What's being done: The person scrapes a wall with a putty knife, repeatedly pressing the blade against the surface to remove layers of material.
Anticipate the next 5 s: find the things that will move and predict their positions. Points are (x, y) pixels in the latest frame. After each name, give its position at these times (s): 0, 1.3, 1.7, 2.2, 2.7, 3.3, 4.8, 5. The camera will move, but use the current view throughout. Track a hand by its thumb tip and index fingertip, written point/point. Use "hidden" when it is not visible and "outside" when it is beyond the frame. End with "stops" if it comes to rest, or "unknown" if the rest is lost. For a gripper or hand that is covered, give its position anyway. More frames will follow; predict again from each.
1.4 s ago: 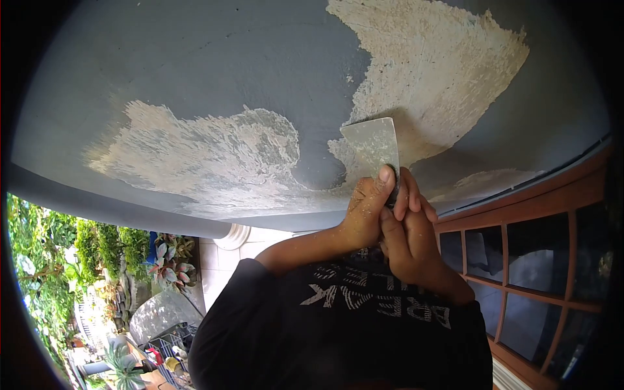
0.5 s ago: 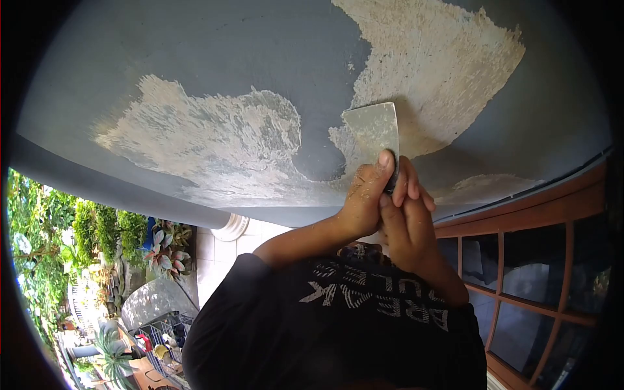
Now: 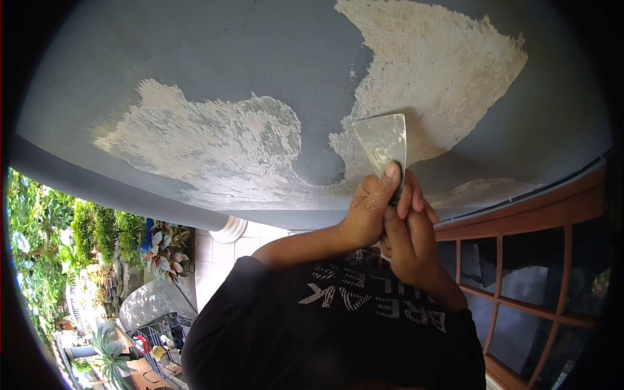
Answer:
metal putty knife: (387, 152) (367, 144) (388, 155) (389, 154) (379, 149) (377, 147) (376, 151) (371, 146)
left hand: (382, 159)/(396, 209) (364, 150)/(381, 200) (379, 158)/(388, 208) (377, 157)/(382, 211) (378, 154)/(389, 208) (374, 153)/(387, 208) (372, 159)/(391, 209) (370, 156)/(390, 205)
right hand: (382, 213)/(384, 212) (369, 205)/(371, 197) (376, 215)/(378, 199) (371, 219)/(372, 202) (379, 212)/(377, 194) stops

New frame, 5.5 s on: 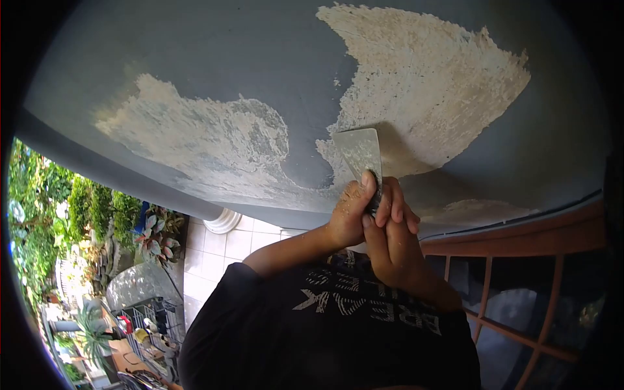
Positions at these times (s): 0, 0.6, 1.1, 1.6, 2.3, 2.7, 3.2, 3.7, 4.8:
metal putty knife: (365, 162) (342, 153) (369, 165) (367, 166) (367, 168) (366, 167) (368, 167) stops
left hand: (361, 168)/(376, 221) (338, 162)/(361, 212) (366, 171)/(374, 226) (361, 172)/(369, 223) (358, 175)/(360, 226) (359, 175)/(361, 225) (364, 176)/(366, 226) (362, 171)/(369, 222) (361, 168)/(373, 224)
right hand: (366, 228)/(369, 218) (350, 219)/(354, 191) (367, 225)/(375, 190) (357, 223)/(363, 206) (348, 221)/(347, 223) (349, 220)/(347, 222) (355, 219)/(352, 220) (354, 220)/(354, 217) (360, 222)/(363, 217)

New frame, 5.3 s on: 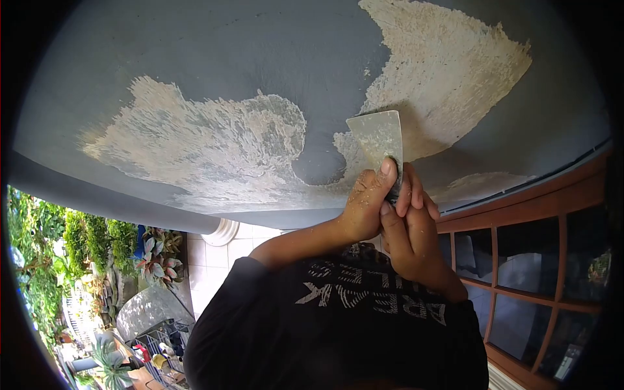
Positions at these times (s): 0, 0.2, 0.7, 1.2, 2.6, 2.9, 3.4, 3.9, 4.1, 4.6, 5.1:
metal putty knife: (383, 147) (391, 149) (384, 144) (387, 144) (383, 142) (395, 153) (395, 147) (390, 148) (387, 147) (390, 152) (387, 146)
left hand: (384, 153)/(400, 206) (389, 156)/(405, 209) (386, 152)/(399, 205) (390, 152)/(403, 207) (382, 148)/(390, 205) (395, 187)/(429, 169) (388, 162)/(415, 214) (386, 164)/(409, 216) (386, 159)/(408, 211) (385, 158)/(401, 214) (389, 160)/(407, 215)
right hand: (387, 211)/(385, 194) (391, 209)/(390, 197) (388, 205)/(383, 188) (387, 208)/(387, 210) (376, 203)/(372, 201) (412, 204)/(413, 180) (390, 218)/(379, 196) (395, 217)/(386, 201) (394, 214)/(387, 195) (393, 217)/(386, 206) (395, 220)/(390, 209)

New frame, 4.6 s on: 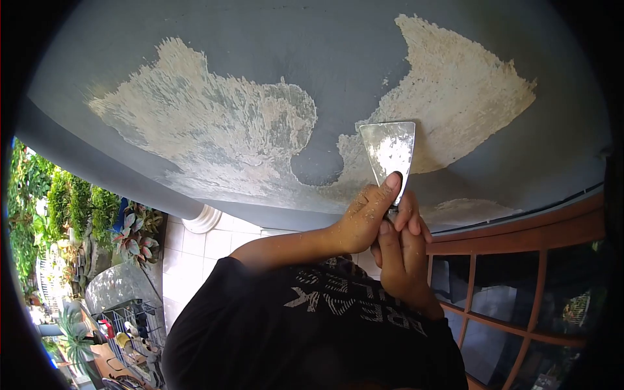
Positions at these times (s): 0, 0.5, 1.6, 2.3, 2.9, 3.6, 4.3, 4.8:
metal putty knife: (391, 161) (390, 155) (399, 154) (398, 152) (394, 154) (381, 148) (392, 154) (397, 153)
left hand: (387, 165)/(393, 220) (391, 167)/(398, 222) (402, 166)/(412, 217) (402, 165)/(410, 209) (395, 161)/(406, 205) (381, 158)/(395, 208) (395, 165)/(404, 214) (400, 164)/(408, 209)
right hand: (384, 223)/(379, 212) (386, 226)/(383, 215) (396, 218)/(402, 185) (393, 219)/(390, 204) (388, 218)/(387, 194) (374, 219)/(376, 197) (384, 220)/(383, 209) (391, 217)/(391, 198)

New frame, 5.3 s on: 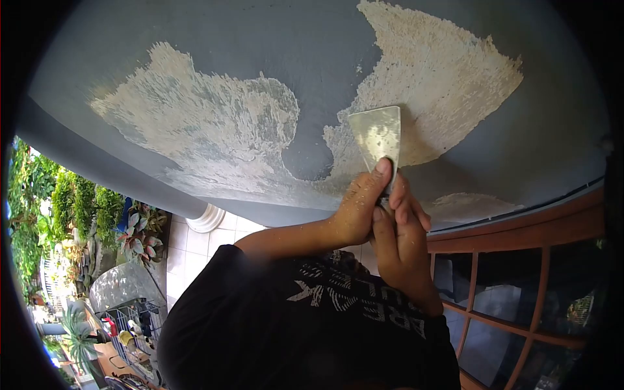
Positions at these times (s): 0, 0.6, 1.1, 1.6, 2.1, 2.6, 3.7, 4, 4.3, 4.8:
metal putty knife: (380, 146) (370, 143) (371, 146) (369, 146) (371, 147) (376, 149) (363, 137) (366, 148) stops
left hand: (380, 154)/(392, 201) (367, 151)/(386, 198) (371, 155)/(385, 201) (371, 157)/(387, 201) (373, 155)/(387, 202) (373, 154)/(387, 202) (363, 149)/(382, 195) (356, 154)/(377, 208) (362, 154)/(379, 204) (363, 153)/(377, 203)
right hand: (377, 212)/(377, 198) (370, 208)/(374, 187) (368, 213)/(370, 195) (371, 210)/(375, 193) (370, 209)/(372, 192) (371, 209)/(374, 192) (366, 206)/(366, 191) (367, 219)/(364, 196) (365, 217)/(365, 200) (365, 213)/(368, 198)

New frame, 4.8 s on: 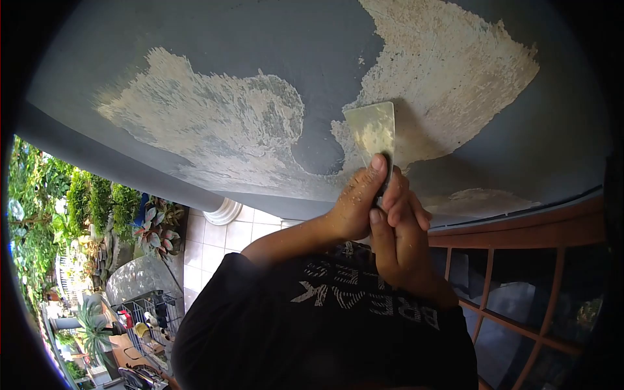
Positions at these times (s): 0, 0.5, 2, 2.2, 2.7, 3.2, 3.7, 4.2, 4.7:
metal putty knife: (375, 142) (366, 130) (374, 146) (380, 150) (378, 148) stops

